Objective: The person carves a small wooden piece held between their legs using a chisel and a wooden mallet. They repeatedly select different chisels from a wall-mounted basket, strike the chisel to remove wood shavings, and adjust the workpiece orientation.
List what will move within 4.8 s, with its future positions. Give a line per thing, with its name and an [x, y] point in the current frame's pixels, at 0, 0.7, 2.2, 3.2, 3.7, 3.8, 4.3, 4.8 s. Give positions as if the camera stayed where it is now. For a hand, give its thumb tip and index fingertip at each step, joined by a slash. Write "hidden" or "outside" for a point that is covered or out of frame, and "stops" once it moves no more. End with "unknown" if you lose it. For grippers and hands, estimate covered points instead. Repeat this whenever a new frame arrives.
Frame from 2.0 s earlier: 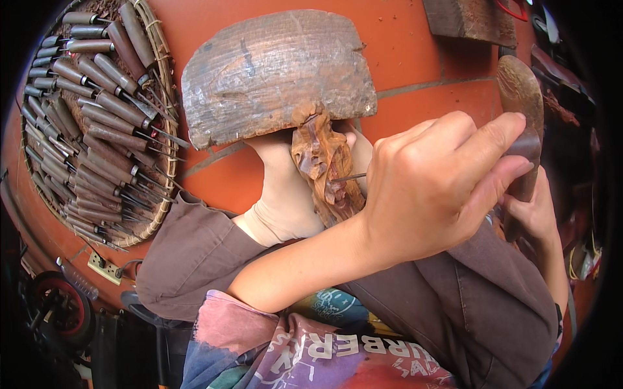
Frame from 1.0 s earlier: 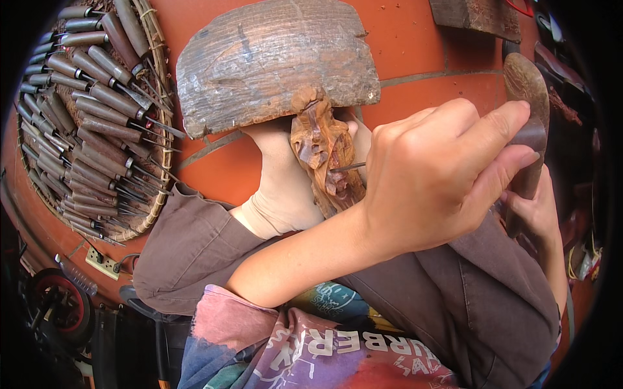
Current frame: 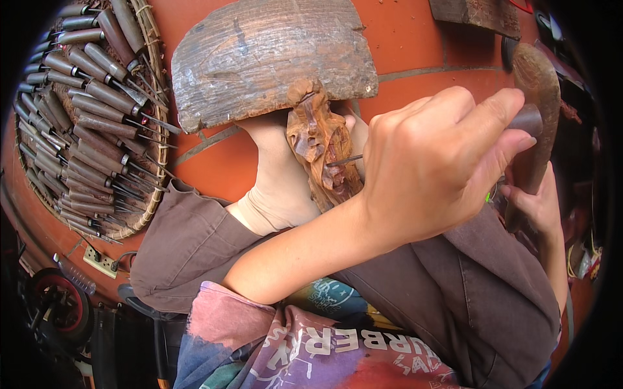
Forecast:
wooden-handled chisel: [524, 122] [510, 75] [480, 324] [456, 322] [518, 241] [527, 200] [478, 333] [488, 301]
long wooden mallet: [537, 141] [560, 139] [531, 266] [555, 274] [566, 262] [559, 253] [519, 269] [519, 267]
left hand: [509, 147]/[504, 103] [509, 107]/[499, 43] [452, 348]/[454, 286] [429, 367]/[449, 288] [499, 286]/[477, 211] [512, 297]/[498, 222] [463, 344]/[464, 301] [470, 325]/[445, 275]
right hand: [507, 178]/[507, 164] [528, 169]/[536, 128] [520, 196]/[541, 182] [541, 195]/[558, 207] [535, 183]/[550, 183] [532, 186]/[548, 184] [505, 211]/[522, 195] [503, 214]/[515, 197]

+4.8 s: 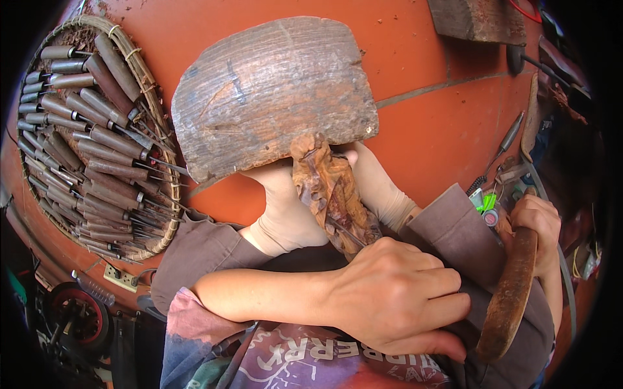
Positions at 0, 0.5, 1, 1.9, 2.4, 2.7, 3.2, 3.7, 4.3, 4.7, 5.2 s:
wooden-handled chisel: [465, 333] [476, 322] [474, 323] [421, 354] [459, 343] [430, 387] [387, 379] [383, 382] outside [357, 387] [348, 386]
long wooden mallet: [510, 290] [523, 291] [523, 293] [510, 305] [521, 294] [543, 305] [517, 336] [534, 315] [521, 326] [517, 333] [511, 337]
left hand: [449, 350]/[428, 309] [462, 341]/[444, 301] [458, 344]/[447, 301] [400, 382]/[414, 329] [425, 377]/[434, 318] outside/[418, 359] outside/[375, 340] outside/[369, 342] outside/[360, 355] outside/[353, 349] outside/[358, 343]
right hand: [500, 237]/[513, 223] [500, 236]/[515, 223] [503, 238]/[518, 228] [527, 225]/[541, 243] [520, 213]/[526, 201] [528, 202]/[537, 197] [503, 216]/[527, 189] [532, 201]/[551, 185] [505, 224]/[529, 189] [502, 246]/[521, 212] [505, 252]/[520, 230]

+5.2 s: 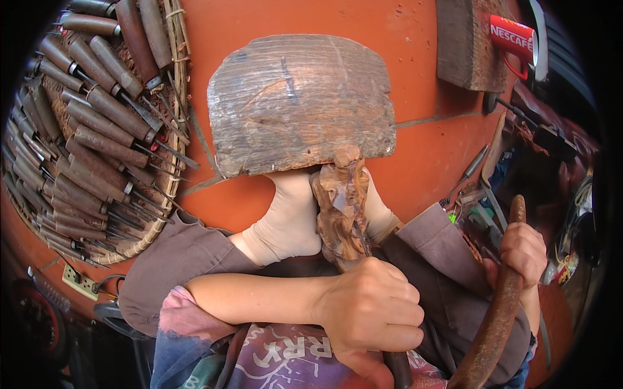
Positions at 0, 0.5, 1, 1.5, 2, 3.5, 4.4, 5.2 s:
wooden-handled chisel: [397, 368] [362, 366] [370, 364] [362, 356] [475, 297] [473, 247] [463, 239] [494, 206]
long wooden mallet: [498, 313] [478, 309] [493, 330] [485, 324] [500, 232] [500, 204] [498, 206] [512, 201]
left hand: outside/[391, 330] [386, 339]/[365, 326] [385, 345]/[362, 328] [393, 332]/[360, 327] [465, 317]/[458, 276] [464, 259]/[445, 240] [454, 253]/[438, 236] [484, 233]/[481, 207]
right hand: [483, 252]/[495, 233] [488, 265]/[500, 252] [497, 300]/[502, 288] [503, 273]/[507, 274] [474, 220]/[484, 192] [456, 229]/[468, 210] [457, 231]/[470, 211] [472, 220]/[475, 209]

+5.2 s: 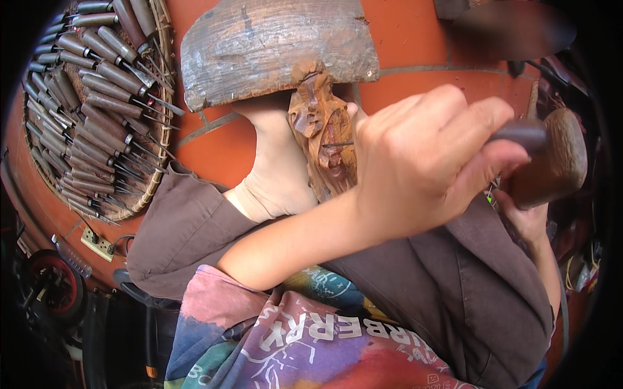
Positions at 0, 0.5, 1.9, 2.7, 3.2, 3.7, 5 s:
wooden-handled chisel: [516, 134] [386, 228] [344, 202] [393, 339] [376, 331] [378, 327] [341, 199]
long wooden mallet: [550, 165] [499, 192] [479, 229] [508, 309] [493, 290] [488, 290] [487, 295]
left hand: [509, 179]/[498, 135] [421, 345]/[423, 318] [391, 334]/[368, 296] [416, 297]/[386, 283] [396, 294]/[368, 279] [402, 283]/[372, 275] [387, 336]/[362, 301]
right hand: [502, 189]/[506, 175] [486, 208]/[493, 184] [485, 225]/[493, 196] [524, 221]/[539, 236] [529, 219]/[535, 237] [518, 223]/[529, 229] [497, 227]/[512, 220]

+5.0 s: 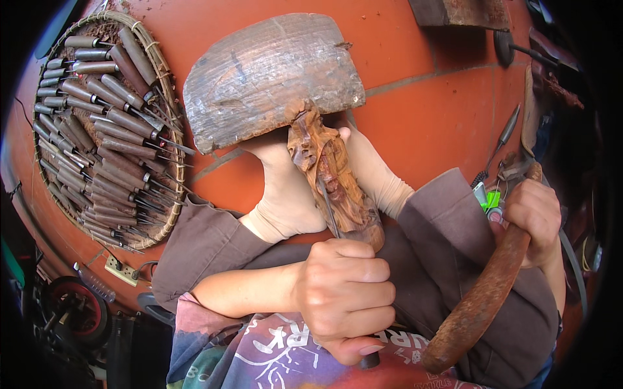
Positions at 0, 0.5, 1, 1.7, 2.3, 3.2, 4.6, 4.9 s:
wooden-handled chisel: [334, 224] [331, 215] [393, 344] [375, 330] [360, 321] [380, 223] [517, 157] [517, 113]
long wooden mallet: [487, 290] [488, 288] [489, 292] [496, 310] [492, 294] [545, 275] [570, 175] [570, 180]
left hand: [384, 336]/[362, 308] [384, 330]/[361, 302] [405, 305]/[374, 294] [387, 294]/[375, 286] [377, 283]/[352, 283] [480, 279]/[477, 246] [523, 185]/[495, 148] [521, 148]/[489, 114]
right hand: [491, 224]/[504, 216] [491, 224]/[503, 213] [493, 222]/[506, 215] [514, 216]/[525, 243] [510, 219]/[519, 232] [507, 191]/[516, 177] [506, 198]/[521, 147] [506, 205]/[524, 156]

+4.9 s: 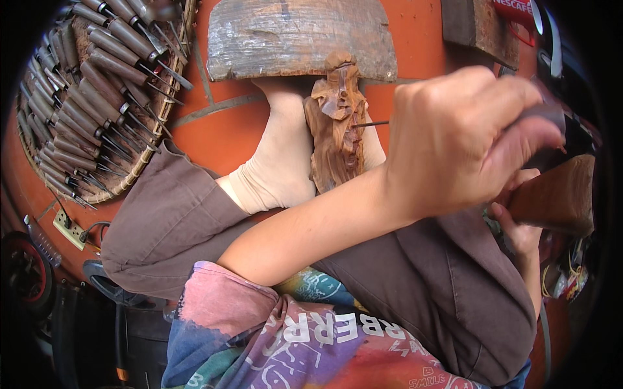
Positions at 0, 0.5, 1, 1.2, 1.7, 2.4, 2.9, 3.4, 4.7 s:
wooden-handled chisel: [543, 117] [529, 83] [535, 133] [538, 118] [523, 280] [364, 192] [362, 185] [361, 173] [382, 204]
long wooden mallet: [555, 197] [554, 172] [558, 191] [564, 181] [560, 204] [493, 272] [494, 270] [495, 272] [484, 277]
left hand: [543, 143]/[523, 113] [537, 113]/[514, 89] [536, 157]/[514, 123] [548, 150]/[521, 109] [498, 295]/[514, 254] [405, 333]/[382, 300] [410, 328]/[377, 293] [412, 342]/[376, 287] [432, 329]/[404, 296]
right hand: [495, 210]/[516, 171] [520, 200]/[535, 155] [515, 202]/[537, 163] [518, 201]/[536, 161] [500, 228]/[523, 184] [490, 222]/[504, 213] [487, 220]/[502, 212] [487, 227]/[502, 211] [488, 224]/[501, 227]

